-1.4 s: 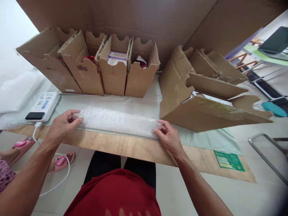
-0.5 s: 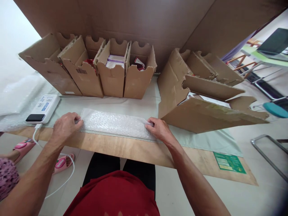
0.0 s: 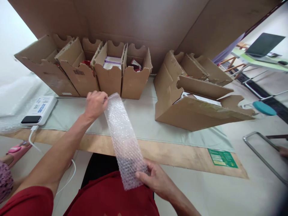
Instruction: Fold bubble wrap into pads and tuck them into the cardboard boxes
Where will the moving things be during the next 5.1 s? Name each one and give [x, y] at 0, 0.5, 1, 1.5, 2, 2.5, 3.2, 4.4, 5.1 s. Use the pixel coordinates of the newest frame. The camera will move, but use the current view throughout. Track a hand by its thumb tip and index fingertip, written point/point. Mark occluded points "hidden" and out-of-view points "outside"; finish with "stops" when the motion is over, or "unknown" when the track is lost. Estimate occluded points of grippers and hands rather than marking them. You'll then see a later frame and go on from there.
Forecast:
bubble wrap sheet: [124, 141] [125, 148] [123, 118] [126, 119] [125, 118] [124, 121] [123, 121] [276, 77] hidden
left hand: [106, 99]/[107, 100] [119, 138]/[124, 135] [114, 132]/[113, 122] [115, 128]/[117, 125] [117, 132]/[119, 124] [115, 128]/[116, 122] [118, 120]/[117, 115] [180, 108]/[191, 91] [177, 103]/[177, 104]
right hand: [134, 172]/[138, 174] [131, 175]/[129, 181] [132, 115]/[127, 117] [133, 123]/[130, 117] [128, 137]/[124, 131] [129, 131]/[126, 125] [126, 126]/[125, 118] [270, 76]/[285, 75] [177, 91]/[178, 95]

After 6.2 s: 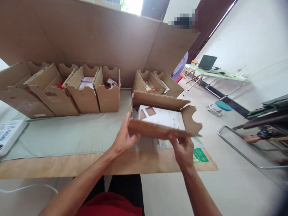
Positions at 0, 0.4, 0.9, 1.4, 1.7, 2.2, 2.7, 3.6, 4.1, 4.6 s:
cardboard box with white carton: [162, 120] [143, 117] [126, 120] [127, 112] [133, 109] [130, 93] [126, 83] stops
cardboard box with dark red packets: [109, 89] [109, 89] [109, 89] [109, 89] [109, 89] [109, 89] [109, 89] [127, 127] [139, 125] [140, 112]
left hand: [140, 133]/[132, 114] [118, 129]/[112, 118] [119, 167]/[106, 143] [132, 162]/[130, 139] [146, 159]/[143, 134] [144, 123]/[140, 110] [131, 168]/[139, 158] [100, 154]/[81, 138] [114, 145]/[104, 130] [119, 139]/[110, 120]
right hand: [165, 132]/[169, 129] [149, 132]/[152, 127] [140, 120]/[144, 108] [144, 107]/[139, 101] [147, 110]/[138, 107] [157, 112]/[148, 111] [134, 115]/[132, 112] [153, 134]/[153, 134] [148, 149]/[151, 145] [146, 129]/[148, 125]

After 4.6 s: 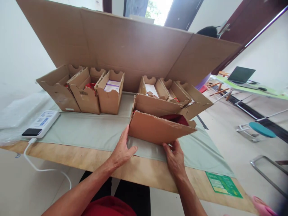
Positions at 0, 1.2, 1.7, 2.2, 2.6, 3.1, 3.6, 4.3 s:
bubble wrap sheet: hidden hidden [10, 110] [51, 116] [130, 147] [127, 149] [111, 147] [126, 168]
cardboard box with dark red packets: [160, 122] [168, 120] stops
left hand: [135, 146]/[129, 125] [26, 113]/[19, 109] [21, 116]/[12, 118] [38, 127]/[36, 127] [118, 162]/[121, 158] [123, 169]/[127, 166] [112, 153]/[111, 147] [118, 156]/[120, 159]

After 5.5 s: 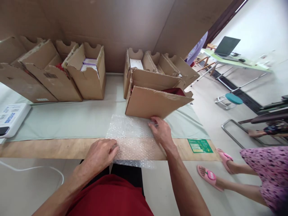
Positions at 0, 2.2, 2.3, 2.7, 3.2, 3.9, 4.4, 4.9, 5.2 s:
bubble wrap sheet: [133, 141] [129, 138] [128, 139] [129, 140] [132, 141] [132, 144] [118, 144] [112, 131] [111, 131]
left hand: [114, 145]/[116, 148] [114, 137]/[117, 132] [110, 138]/[113, 131] [110, 165]/[116, 139] [112, 136]/[111, 140] [110, 131]/[110, 132] [110, 119]/[112, 113] [109, 153]/[107, 132] [104, 139]/[104, 128]

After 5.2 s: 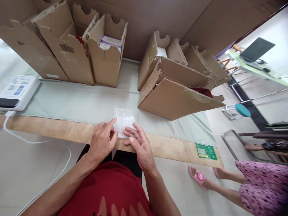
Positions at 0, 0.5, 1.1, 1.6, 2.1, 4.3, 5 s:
bubble wrap sheet: [124, 122] [125, 126] [121, 126] [137, 133] [281, 91] [144, 103] [141, 95]
cardboard box with dark red packets: [178, 93] [178, 93] [178, 93] [178, 93] [178, 93] [129, 97] [126, 96]
left hand: [116, 129]/[117, 118] [119, 141]/[122, 136] [116, 124]/[116, 116] [128, 133]/[135, 134] [164, 92]/[174, 82] unknown
right hand: [131, 137]/[133, 124] [130, 136]/[125, 135] [127, 127]/[125, 120] [141, 141]/[143, 130] [286, 93]/outside [160, 113]/[160, 102] [151, 95]/[153, 79]

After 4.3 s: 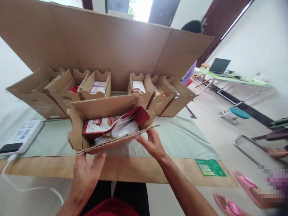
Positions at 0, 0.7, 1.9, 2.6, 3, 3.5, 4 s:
bubble wrap sheet: [125, 128] [122, 123] [124, 107] hidden hidden hidden hidden
cardboard box with dark red packets: [112, 126] [109, 126] [119, 113] [121, 93] [120, 91] stops
cardboard box with white and purple packs: [97, 87] [97, 87] [97, 87] [97, 87] [97, 87] [94, 109] [134, 138]
right hand: [138, 136]/[139, 126] [130, 121]/[132, 108] [137, 111]/[130, 103] [138, 122]/[133, 119] [111, 109]/[108, 97] [115, 122]/[110, 125] [169, 151]/[166, 133]

